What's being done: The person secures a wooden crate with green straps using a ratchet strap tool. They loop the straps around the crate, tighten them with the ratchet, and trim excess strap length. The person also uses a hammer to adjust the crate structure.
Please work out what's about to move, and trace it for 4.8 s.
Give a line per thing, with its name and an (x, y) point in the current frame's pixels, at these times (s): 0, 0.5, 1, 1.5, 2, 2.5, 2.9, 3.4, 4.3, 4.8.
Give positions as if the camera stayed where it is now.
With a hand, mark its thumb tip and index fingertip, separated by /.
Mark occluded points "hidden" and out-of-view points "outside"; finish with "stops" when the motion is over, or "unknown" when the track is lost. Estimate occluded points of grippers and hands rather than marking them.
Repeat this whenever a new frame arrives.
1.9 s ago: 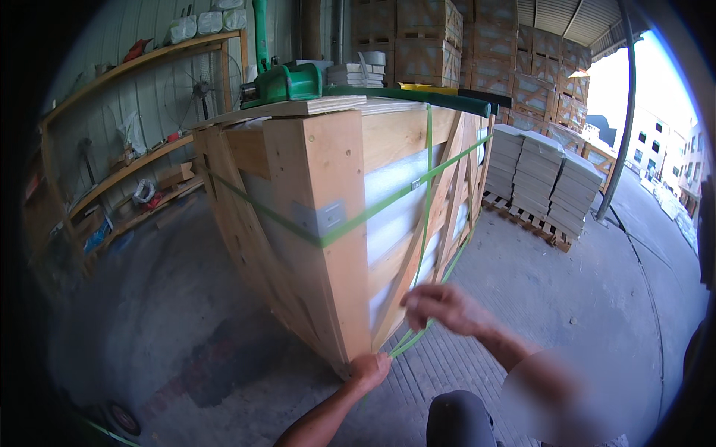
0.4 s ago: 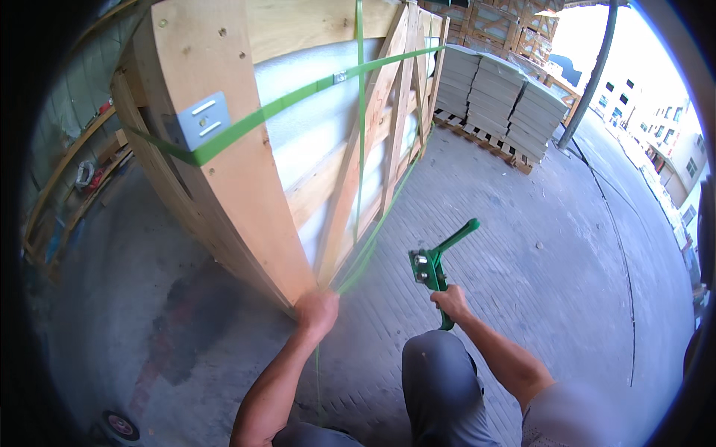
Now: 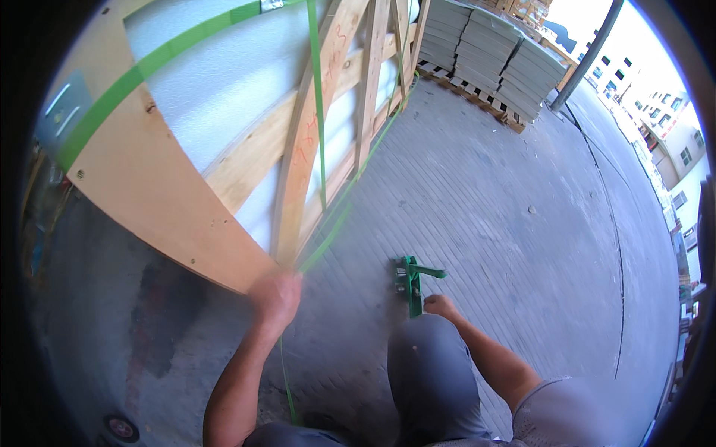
green ratchet strap tensioner: (413, 279) (412, 282) (409, 283) (431, 183) (398, 161) (353, 274) (349, 273) (350, 265) (331, 268) (331, 265)
left hand: (299, 276)/(290, 286) (298, 279)/(290, 287) (291, 274)/(281, 286) (296, 269)/(284, 279) (293, 269)/(286, 276) (294, 266)/(282, 280) (289, 272)/(278, 284) (294, 276)/(282, 291) (305, 285)/(298, 294) (313, 293)/(300, 302)
right hand: (426, 301)/(428, 302) (408, 308)/(417, 293) (404, 308)/(412, 309) (427, 225)/(430, 233) (376, 206)/(371, 216) (346, 306)/(346, 312) (344, 305)/(345, 309) (344, 299)/(344, 303) (320, 292)/(314, 297) (324, 295)/(316, 302)

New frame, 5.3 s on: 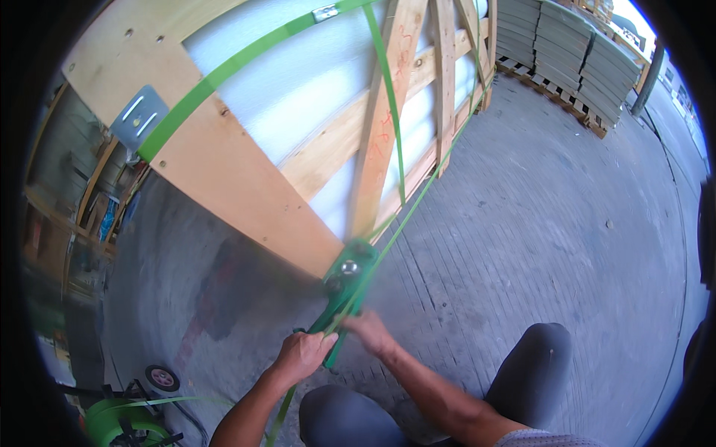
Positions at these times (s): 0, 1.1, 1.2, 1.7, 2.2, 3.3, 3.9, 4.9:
green ratchet strap tensioner: (348, 285) (357, 277) (357, 278) (359, 276) (361, 276) (362, 275) stops
long green plastic strap: (360, 288) (382, 260) (384, 258) (384, 269) (367, 251) (363, 245) (383, 230) (385, 224)
left hand: (334, 337)/(322, 346) (353, 305)/(354, 317) (355, 301)/(356, 312) (358, 308)/(357, 312) (339, 295)/(335, 294) (343, 291)/(344, 303) (353, 309)/(348, 312) (348, 307)/(338, 305)
right hand: (344, 309)/(339, 311) (364, 282)/(355, 291) (364, 282)/(356, 290) (361, 285)/(363, 293) (356, 286)/(362, 290) (356, 286)/(365, 291) (364, 272)/(370, 294) (373, 254)/(383, 262)

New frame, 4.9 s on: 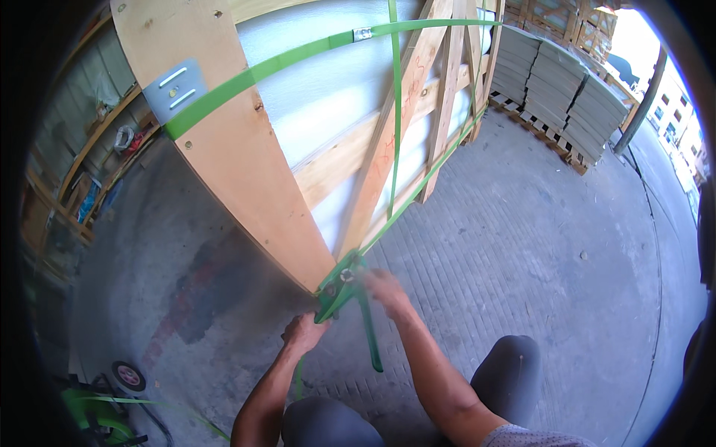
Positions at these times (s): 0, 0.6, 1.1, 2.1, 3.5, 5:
green ratchet strap tensioner: (343, 285) (345, 282) (352, 278) (354, 278) (364, 275) (345, 289)
long green plastic strap: (371, 242) (380, 232) stops
left hand: (328, 320)/(318, 319) (332, 319)/(322, 319) (330, 313)/(324, 316) (338, 315)/(326, 315) (342, 317)/(334, 307) (328, 332)/(323, 321)
right hand: (358, 270)/(366, 279) (371, 242)/(362, 244) (375, 235)/(371, 241) (396, 315)/(404, 318) (395, 324)/(404, 330) (330, 337)/(338, 347)

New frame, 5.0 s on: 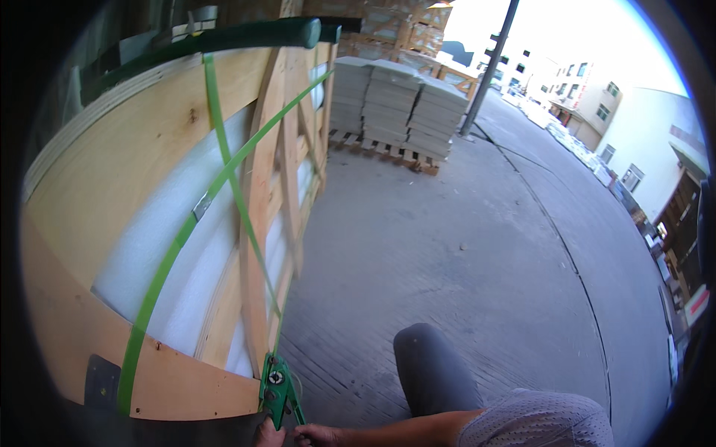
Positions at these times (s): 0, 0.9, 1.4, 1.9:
right hand: (292, 432)/(304, 436) (317, 431)/(329, 427) (332, 422)/(343, 419) (313, 435)/(324, 434)

